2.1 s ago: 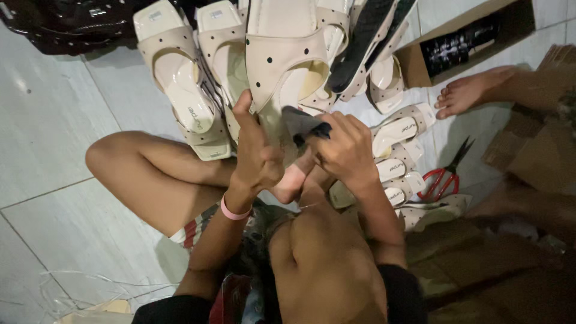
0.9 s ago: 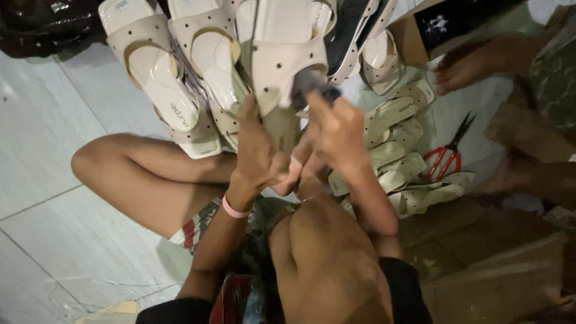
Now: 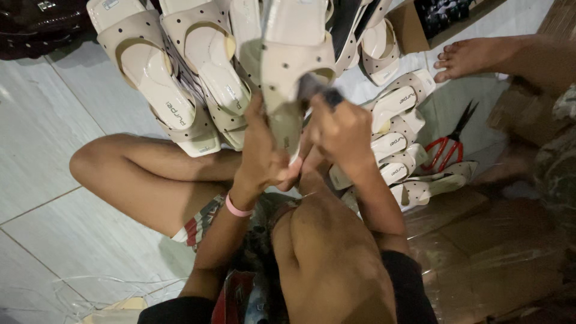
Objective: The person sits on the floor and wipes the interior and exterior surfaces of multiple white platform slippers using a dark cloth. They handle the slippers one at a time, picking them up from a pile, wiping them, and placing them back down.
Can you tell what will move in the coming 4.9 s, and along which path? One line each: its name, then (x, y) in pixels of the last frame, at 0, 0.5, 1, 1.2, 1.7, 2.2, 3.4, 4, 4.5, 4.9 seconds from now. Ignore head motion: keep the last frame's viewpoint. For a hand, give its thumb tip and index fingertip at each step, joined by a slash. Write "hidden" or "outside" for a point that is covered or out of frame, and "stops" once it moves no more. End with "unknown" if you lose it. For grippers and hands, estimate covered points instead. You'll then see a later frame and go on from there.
dark gray cloth: (317, 91) (371, 125) (358, 111) (369, 111) (372, 81) (354, 90) (306, 113) (325, 118) (307, 125) (298, 142)
white polka-dot slipper: (292, 70) (307, 140) (281, 167) stops
white polka-dot slipper: hidden (252, 45) (252, 45) (254, 56) (292, 133) (256, 92) (280, 76) (299, 84) stops
left hand: (301, 154)/(258, 96) (306, 167)/(290, 139) (264, 83)/(262, 70) (265, 86)/(264, 84) (246, 160)/(269, 159) (229, 116)/(277, 69) (230, 78)/(305, 74) (249, 58)/(307, 55) (251, 51)/(298, 43) (253, 56)/(306, 56)
right hand: (320, 104)/(313, 93) (366, 136)/(355, 142) (354, 124)/(347, 129) (363, 122)/(355, 128) (352, 108)/(370, 73) (317, 118)/(336, 88) (314, 135)/(311, 126) (331, 136)/(325, 126) (315, 141)/(311, 134) (315, 147)/(308, 143)

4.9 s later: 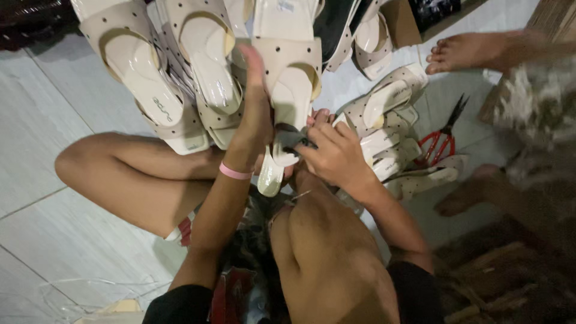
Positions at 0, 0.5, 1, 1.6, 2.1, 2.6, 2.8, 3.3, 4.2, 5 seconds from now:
dark gray cloth: (292, 140) (319, 119) (371, 112) (426, 179) (423, 185) (413, 168) (410, 162) (400, 145) (435, 214) (360, 257)
white polka-dot slipper: (271, 173) (271, 173) (271, 173) (345, 154) (386, 190) (456, 76) (439, 70) (432, 59) (434, 138) (448, 224)
white polka-dot slipper: (288, 76) (278, 77) (327, 155) (366, 183) (362, 182) (385, 134) (402, 127) (380, 98) (383, 144) (405, 221)
row of stacked white polka-dot slippers: (392, 140) (392, 140) (392, 140) (392, 140) (392, 140) (392, 140) (392, 140) (392, 140) (380, 171) (392, 230)
left hand: (242, 52)/(298, 51) (235, 45)/(285, 42) (297, 128)/(299, 122) (318, 170)/(297, 138) (329, 195)/(320, 155) (373, 126)/(363, 77) (377, 121)/(359, 80) (399, 102)/(389, 66) (396, 149)/(404, 121) (368, 241)/(412, 207)
right hand: (308, 144)/(302, 140) (335, 140)/(328, 131) (360, 136)/(363, 122) (417, 188)/(418, 179) (415, 189)/(413, 177) (422, 170)/(422, 156) (419, 168)/(421, 156) (373, 158)/(394, 146) (423, 202)/(437, 203) (335, 256)/(356, 251)

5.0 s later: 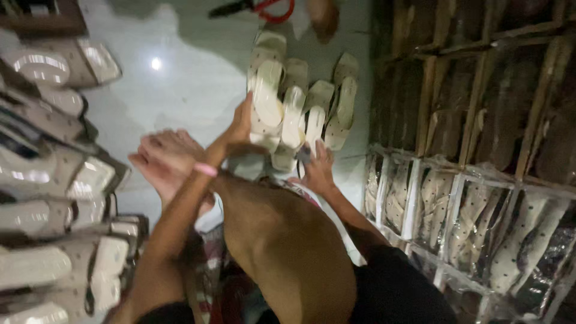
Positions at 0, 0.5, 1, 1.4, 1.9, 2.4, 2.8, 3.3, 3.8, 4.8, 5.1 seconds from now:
dark gray cloth: (305, 156) (272, 149) (296, 130) (319, 133) (321, 114) (337, 121) (301, 58) (72, 139) outside outside outside
white polka-dot slipper: (267, 72) (264, 75) (275, 63) (269, 59) (263, 61) (281, 65) hidden hidden hidden hidden hidden
white polka-dot slipper: (267, 105) (261, 104) (271, 93) (270, 85) (265, 89) (284, 93) hidden hidden hidden hidden hidden
row of stacked white polka-dot slippers: (303, 103) (300, 108) (312, 100) (313, 91) (312, 89) (325, 98) (153, 170) stops
white polka-dot slipper: hidden hidden hidden hidden hidden hidden hidden (21, 266) (21, 266) (54, 278) (75, 263)
left hand: (271, 154)/(250, 91) (269, 143)/(254, 86) (277, 130)/(261, 70) (276, 126)/(257, 69) (272, 131)/(251, 71) (279, 139)/(268, 85) (213, 161)/(194, 142) (10, 284)/outside (29, 248)/outside (2, 274)/outside outside
right hand: (291, 180)/(296, 157) (266, 170)/(273, 138) (282, 154)/(292, 132) (313, 144)/(315, 134) (308, 127)/(323, 110) (322, 142)/(333, 120) (274, 78)/(305, 59) (70, 146)/(68, 142) outside outside outside

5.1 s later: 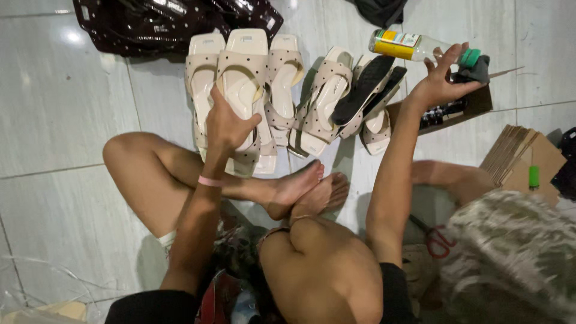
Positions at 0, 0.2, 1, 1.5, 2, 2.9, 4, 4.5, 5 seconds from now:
dark gray cloth: (473, 70) (469, 72) (456, 65) (450, 61) (403, 50) (369, 251) (359, 242) (371, 240) (375, 243)
clear plastic bottle with green cap: (423, 49) (418, 54) (444, 45) (412, 30) (372, 55) hidden hidden hidden hidden
white polka-dot slipper: (241, 83) (243, 80) (227, 205) (230, 192) (274, 146) (371, 234) (380, 239) stops
white polka-dot slipper: (243, 148) (243, 146) (196, 266) (176, 267) stops
left hand: (259, 115)/(217, 86) (259, 112)/(217, 83) (223, 233)/(210, 199) (249, 219)/(231, 182) (295, 185)/(267, 134) (347, 260)/(350, 219) (355, 261)/(352, 226) stops
right hand: (457, 51)/(479, 60) (449, 54)/(472, 60) (469, 66)/(467, 51) (440, 46)/(452, 50) (389, 46)/(400, 44) (365, 264)/(366, 261) (359, 254)/(358, 250) stops

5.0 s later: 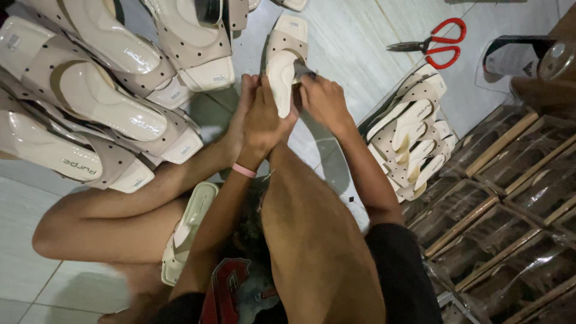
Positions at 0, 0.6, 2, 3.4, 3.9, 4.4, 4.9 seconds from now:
dark gray cloth: (303, 72) (297, 87) (298, 100) hidden (287, 157) (296, 146) (301, 140)
white polka-dot slipper: (285, 65) (288, 69) (249, 136) stops
white polka-dot slipper: (189, 232) (189, 232) (201, 225) (259, 100) (263, 80) (277, 89) (290, 90)
left hand: (291, 111)/(263, 76) (292, 111)/(261, 76) (217, 210)/(201, 186) (218, 147)/(229, 82) (186, 132)/(276, 91) (211, 115)/(282, 96) (227, 104)/(295, 86)
right hand: (297, 91)/(296, 90) (298, 102)/(297, 99) (294, 107)/(286, 101) (309, 137)/(304, 121) (298, 173)/(300, 170) (295, 160)/(299, 157) (311, 151)/(307, 149)

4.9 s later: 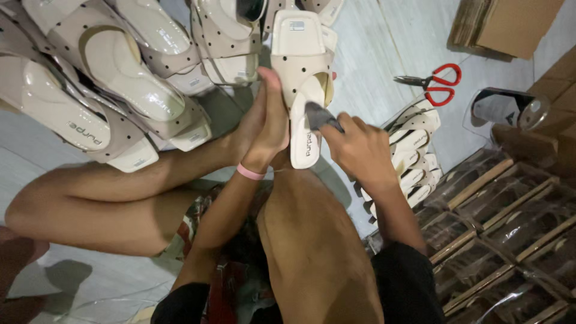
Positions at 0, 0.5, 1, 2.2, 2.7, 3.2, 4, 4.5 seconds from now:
dark gray cloth: (321, 118) (312, 138) (335, 122) (375, 118) (359, 136) (350, 132) hidden hidden
white polka-dot slipper: (328, 50) (328, 50) (328, 50) (314, 64) (325, 70) (323, 74) (437, 159) (422, 193)
white polka-dot slipper: (301, 86) (269, 82) (239, 81) (327, 111) (325, 106) (324, 109) (419, 173) (415, 201)
left hand: (263, 65)/(326, 64) (222, 71)/(278, 66) (194, 72)/(253, 60) (309, 79)/(295, 54) (321, 87)/(312, 75) (329, 108)/(308, 77) (258, 132)/(265, 122) (253, 134)/(258, 128)
right hand: (328, 130)/(326, 127) (326, 150)/(319, 143) (325, 133)/(324, 132) (358, 128)/(364, 115) (338, 137)/(353, 127) (330, 134)/(343, 126) (390, 142)/(420, 142) (413, 96)/(440, 99)

